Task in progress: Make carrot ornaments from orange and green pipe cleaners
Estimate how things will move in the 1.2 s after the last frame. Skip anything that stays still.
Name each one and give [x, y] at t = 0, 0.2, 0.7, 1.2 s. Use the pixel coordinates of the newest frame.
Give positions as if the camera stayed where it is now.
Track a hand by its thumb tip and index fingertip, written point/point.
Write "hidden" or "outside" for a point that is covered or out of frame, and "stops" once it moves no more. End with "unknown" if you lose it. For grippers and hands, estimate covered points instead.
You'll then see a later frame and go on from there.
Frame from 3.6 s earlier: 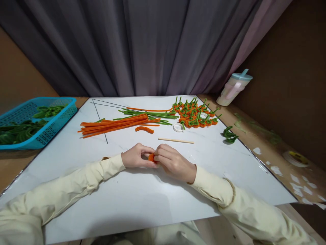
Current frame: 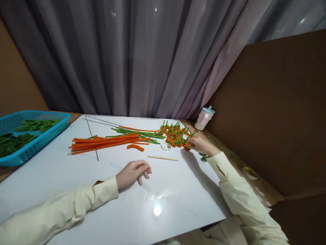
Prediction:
orange pipe cleaner ornament with green stem: hidden [180, 150] [151, 172] [150, 176]
left hand: [151, 165]/[151, 171] [153, 166]/[154, 165] [155, 170]/[156, 170] [155, 173]/[156, 173]

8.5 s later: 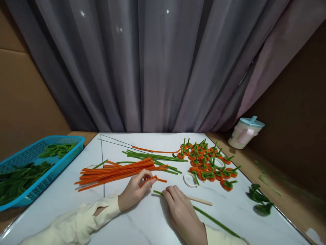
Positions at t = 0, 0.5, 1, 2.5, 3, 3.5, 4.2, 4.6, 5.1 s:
coiled orange pipe cleaner: [148, 178] [145, 190] [145, 192] [151, 194] [150, 198] [149, 203] [146, 199] [145, 202] [149, 199]
long green pipe cleaner: [203, 213] [206, 204] [203, 197] [205, 206] [202, 207] [203, 213] [201, 204] [201, 203] [203, 206]
left hand: [154, 178]/[152, 181] [157, 184]/[156, 187] [158, 184]/[158, 188] [158, 188]/[152, 196] [161, 196]/[149, 206] [160, 189]/[147, 206] [159, 186]/[145, 199] [160, 190]/[146, 202] [160, 190]/[147, 200]
right hand: [171, 201]/[161, 195] [176, 193]/[165, 185] [175, 195]/[164, 188] [174, 197]/[163, 194] [169, 203]/[160, 200] [170, 201]/[159, 198] [172, 199]/[161, 198] [169, 200]/[159, 199] [172, 200]/[161, 197]

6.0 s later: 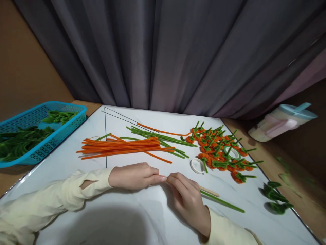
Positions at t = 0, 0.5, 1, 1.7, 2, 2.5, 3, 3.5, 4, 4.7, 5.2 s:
coiled orange pipe cleaner: [153, 177] [155, 174] [158, 184] [156, 168] [157, 169] [159, 167] [159, 163] [154, 156] [156, 156] [158, 163] [159, 164]
long green pipe cleaner: [203, 193] [205, 198] [203, 197] [205, 197] [204, 197] [205, 197] [207, 205] [208, 207] [211, 208] [213, 210] [216, 212]
left hand: [165, 178]/[151, 184] [163, 170]/[146, 179] [166, 180]/[146, 186] [161, 157]/[150, 164] [162, 155]/[157, 168] [157, 161]/[156, 167] [165, 172]/[167, 170] [162, 160]/[158, 167] [155, 144]/[158, 152] [163, 157]/[157, 169] [156, 148]/[159, 155]
right hand: [175, 184]/[164, 181] [174, 183]/[165, 180] [173, 186]/[163, 183] [173, 182]/[167, 183] [174, 182]/[167, 184] [172, 181]/[168, 184] [166, 175]/[164, 182] [163, 176]/[166, 188] [163, 175]/[166, 185] stops

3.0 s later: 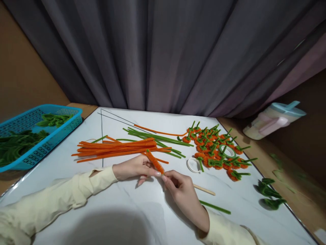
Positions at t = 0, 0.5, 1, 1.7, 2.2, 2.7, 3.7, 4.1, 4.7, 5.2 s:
coiled orange pipe cleaner: [155, 163] [150, 156] [152, 157] [154, 163] [155, 164] [155, 162] [156, 224] outside outside outside
long green pipe cleaner: [202, 203] [203, 204] [206, 206] [208, 207] [211, 209] [222, 214] [267, 235] outside hidden hidden
left hand: [160, 171]/[163, 170] [158, 160]/[155, 167] [151, 145]/[155, 152] [158, 157]/[154, 169] [152, 148]/[156, 155] [149, 146]/[156, 150] [162, 235]/outside outside unknown
right hand: [162, 175]/[161, 182] [159, 175]/[163, 188] [159, 175]/[162, 185] [158, 175]/[160, 185] [158, 175]/[161, 185] [162, 172]/[162, 180] [200, 206]/[188, 216] outside unknown

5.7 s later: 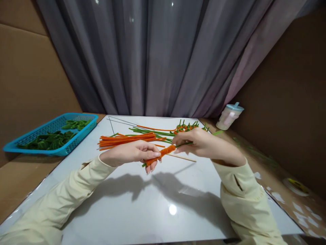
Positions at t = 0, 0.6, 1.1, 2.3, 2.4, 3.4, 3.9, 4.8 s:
coiled orange pipe cleaner: [160, 154] [158, 156] [152, 148] [147, 154] [148, 154] [150, 150] [149, 153] [148, 154]
long green pipe cleaner: [181, 144] [168, 147] [168, 141] [159, 149] [160, 148] [159, 149] [158, 153] [160, 148]
left hand: [164, 154]/[157, 165] [168, 141]/[157, 158] [163, 138]/[155, 148] [151, 144]/[147, 150] [151, 145]/[147, 152] [153, 142]/[147, 155] [156, 146]/[147, 155] [153, 145]/[147, 151]
right hand: [176, 150]/[173, 150] [171, 147]/[167, 154] [185, 147]/[170, 147] [150, 175]/[157, 176] [152, 170]/[157, 175] [154, 170]/[155, 176] [153, 191]/[147, 179] [158, 167]/[154, 170]

